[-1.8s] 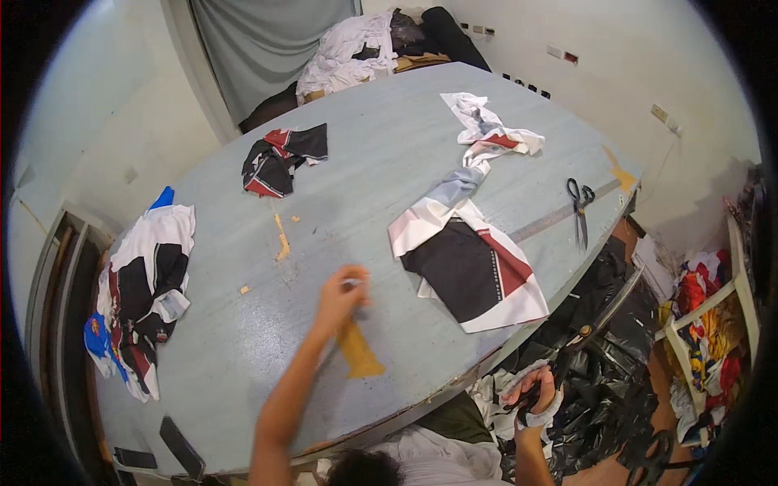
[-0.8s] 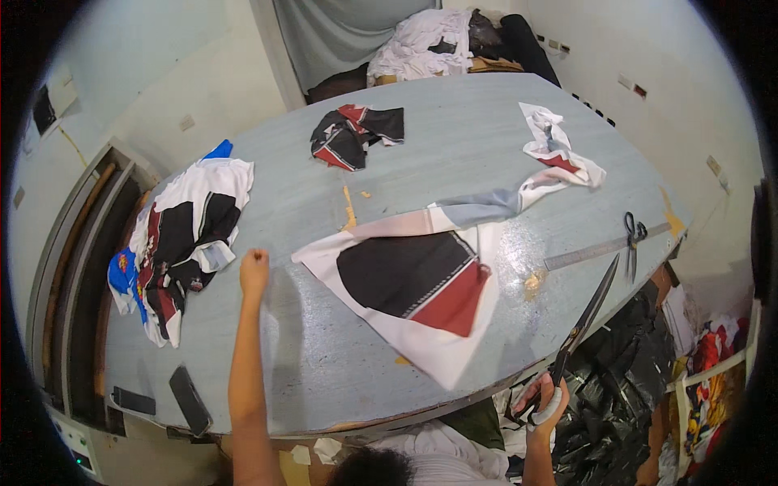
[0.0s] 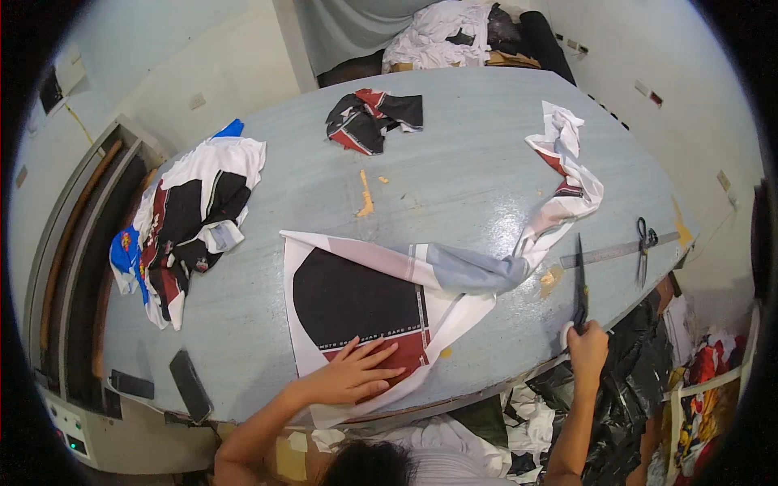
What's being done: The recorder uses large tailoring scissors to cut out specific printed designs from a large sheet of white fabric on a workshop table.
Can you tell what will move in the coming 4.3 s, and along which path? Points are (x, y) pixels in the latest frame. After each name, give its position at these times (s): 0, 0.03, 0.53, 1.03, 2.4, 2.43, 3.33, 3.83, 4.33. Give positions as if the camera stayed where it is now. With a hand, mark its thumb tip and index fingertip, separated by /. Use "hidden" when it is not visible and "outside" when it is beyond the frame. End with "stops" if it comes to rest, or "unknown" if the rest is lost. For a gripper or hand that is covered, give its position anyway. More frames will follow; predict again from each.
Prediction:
white fabric with black and red printed panel: (365, 310) (363, 311) (360, 318) (356, 278) (378, 310) (377, 311) (364, 310) (387, 233) (349, 280)
left hand: (386, 383)/(402, 365) (381, 381)/(396, 366) (292, 248)/(283, 236) (251, 223)/(254, 225) (297, 239)/(296, 239) (289, 240)/(289, 240) (273, 264)/(282, 269) (314, 241)/(307, 225) (324, 380)/(318, 308)
right hand: (573, 329)/(585, 333) (574, 327)/(588, 329) (513, 286)/(512, 271) (521, 189)/(526, 186) (548, 238)/(545, 236) (552, 232)/(548, 232) (563, 178)/(567, 190) (488, 205)/(498, 180) (489, 299)/(484, 267)

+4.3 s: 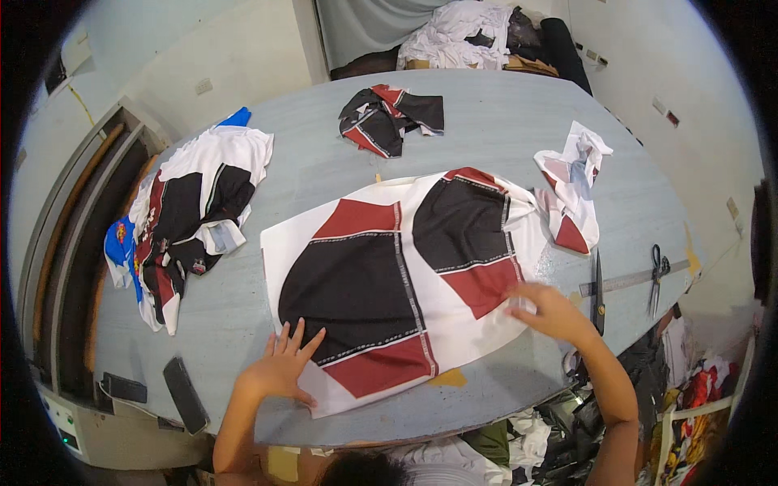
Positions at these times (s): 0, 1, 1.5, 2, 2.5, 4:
large tailoring scissors: (598, 311) (598, 311) (598, 311) (601, 322) (601, 333) (477, 439)
white fabric with black and red printed panel: (359, 298) (355, 320) (358, 308) (355, 305) (348, 308) (353, 313)
left hand: (327, 400)/(322, 323) (421, 211)/(418, 197) (420, 184)/(405, 166) (428, 322)/(433, 296) (441, 338)/(446, 307) (445, 399)/(430, 336)
right hand: (506, 325)/(502, 290) (445, 372)/(451, 322) (464, 358)/(475, 308) (587, 350)/(602, 332) (579, 352)/(595, 339) outside

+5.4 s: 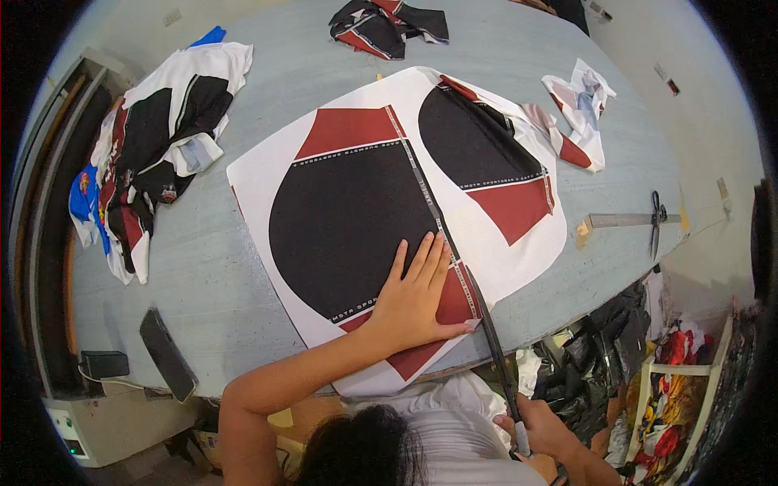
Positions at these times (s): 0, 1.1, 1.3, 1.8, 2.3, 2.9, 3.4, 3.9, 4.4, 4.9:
large tailoring scissors: (501, 364) (489, 316) (489, 317) (480, 295) (479, 291) (463, 253) (449, 224) (435, 194) (429, 179) (417, 159)
right hand: (494, 419)/(515, 419) (486, 378)/(509, 376) (486, 376)/(511, 376) (480, 347)/(503, 357) (481, 338)/(507, 353) (467, 297)/(491, 322) (454, 266)/(484, 292) (437, 226)/(468, 266) (422, 199)/(445, 234) (412, 175)/(445, 210)

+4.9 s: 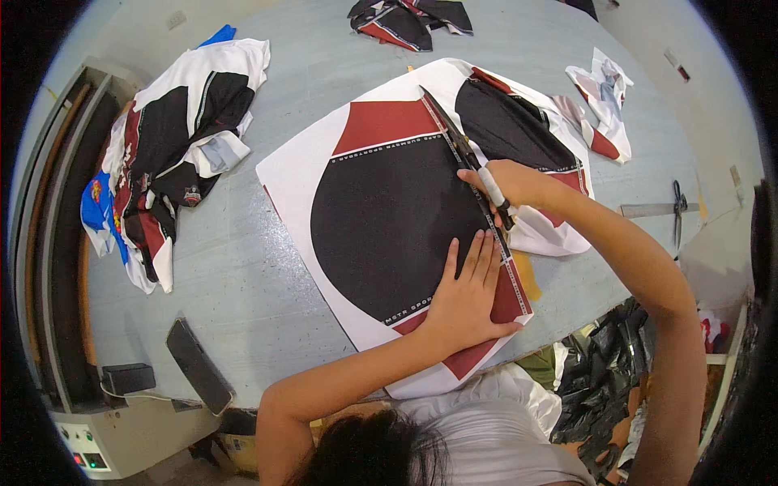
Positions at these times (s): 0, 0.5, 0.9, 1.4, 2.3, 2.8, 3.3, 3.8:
large tailoring scissors: (467, 152) (449, 121) (492, 159) (610, 235) (563, 347) (563, 321) stops
white fabric with black and red printed panel: (394, 231) (394, 225) (372, 236) (363, 248) (382, 216) (372, 217) (372, 217) hidden
long crumpled strip of printed white fabric: hidden hidden (548, 145) (610, 159) stops
left hand: (522, 326)/(491, 244) (520, 324)/(490, 243) (472, 345)/(468, 265) (392, 147)/(359, 133) (420, 229)/(410, 182) (501, 262)/(498, 205) (502, 261)/(499, 205) unknown
right hand: (457, 168)/(490, 203) (434, 127)/(458, 158) (487, 172)/(502, 204) (623, 241)/(610, 265) (583, 406)/(579, 402) (580, 371)/(585, 375) (577, 371)/(590, 375) (573, 367)/(586, 368)

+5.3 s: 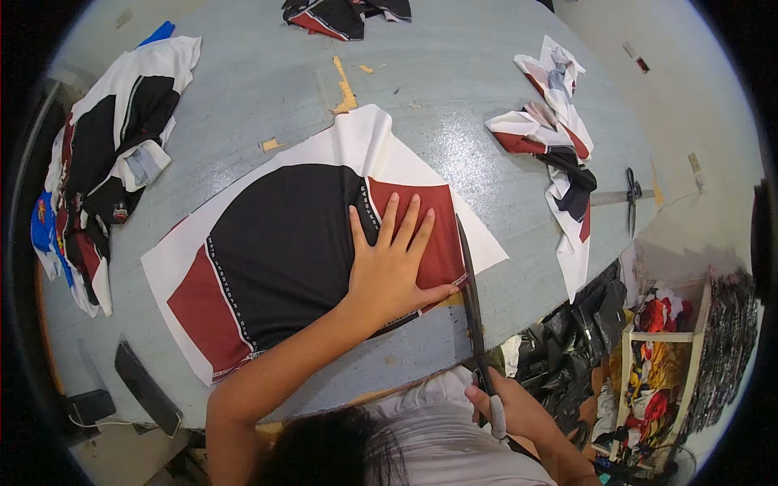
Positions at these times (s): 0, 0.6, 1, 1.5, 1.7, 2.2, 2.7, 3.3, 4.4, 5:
large tailoring scissors: (477, 334) (475, 333) (474, 333) (476, 313) (474, 313) (471, 297) (517, 346) (532, 317) (488, 349) (512, 355)
white fabric with black and red printed panel: (304, 249) (303, 249) (302, 248) hidden hidden hidden (298, 244) (363, 178) (314, 191) (312, 187)
right hand: (464, 390)/(478, 392) (462, 383)/(473, 392) (459, 383)/(477, 397) (463, 357)/(476, 375) (459, 352)/(473, 376) (458, 337)/(477, 366) (510, 354)/(485, 372) (500, 355)/(489, 366) (517, 409)/(518, 405) (552, 406)/(543, 407)

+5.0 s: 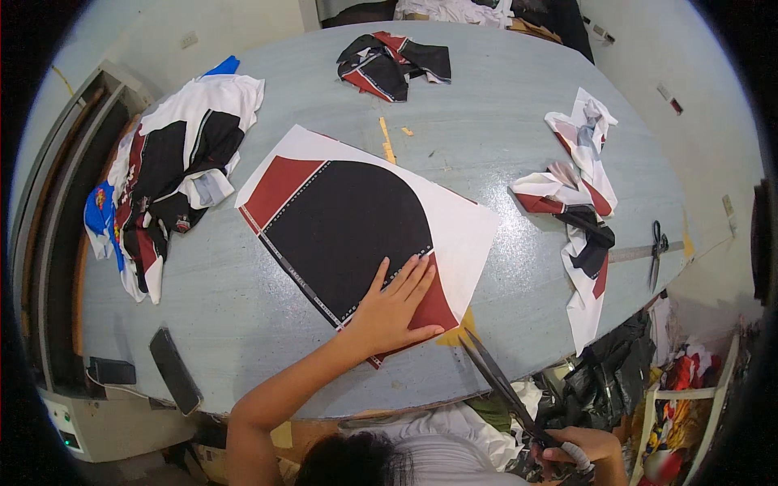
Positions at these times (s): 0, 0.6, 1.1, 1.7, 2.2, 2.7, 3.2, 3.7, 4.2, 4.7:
large tailoring scissors: (513, 401) (493, 383) (495, 386) (485, 368) (480, 370) (471, 354) (471, 356) (466, 345) (466, 345) (462, 330)
right hand: (542, 453)/(535, 455) (497, 436)/(512, 431) (495, 437)/(511, 437) (479, 421)/(489, 416) (471, 419)/(489, 424) (459, 401)/(482, 416) (460, 404)/(481, 414) (454, 388)/(480, 409) (451, 390)/(480, 409) (449, 370)/(475, 390)

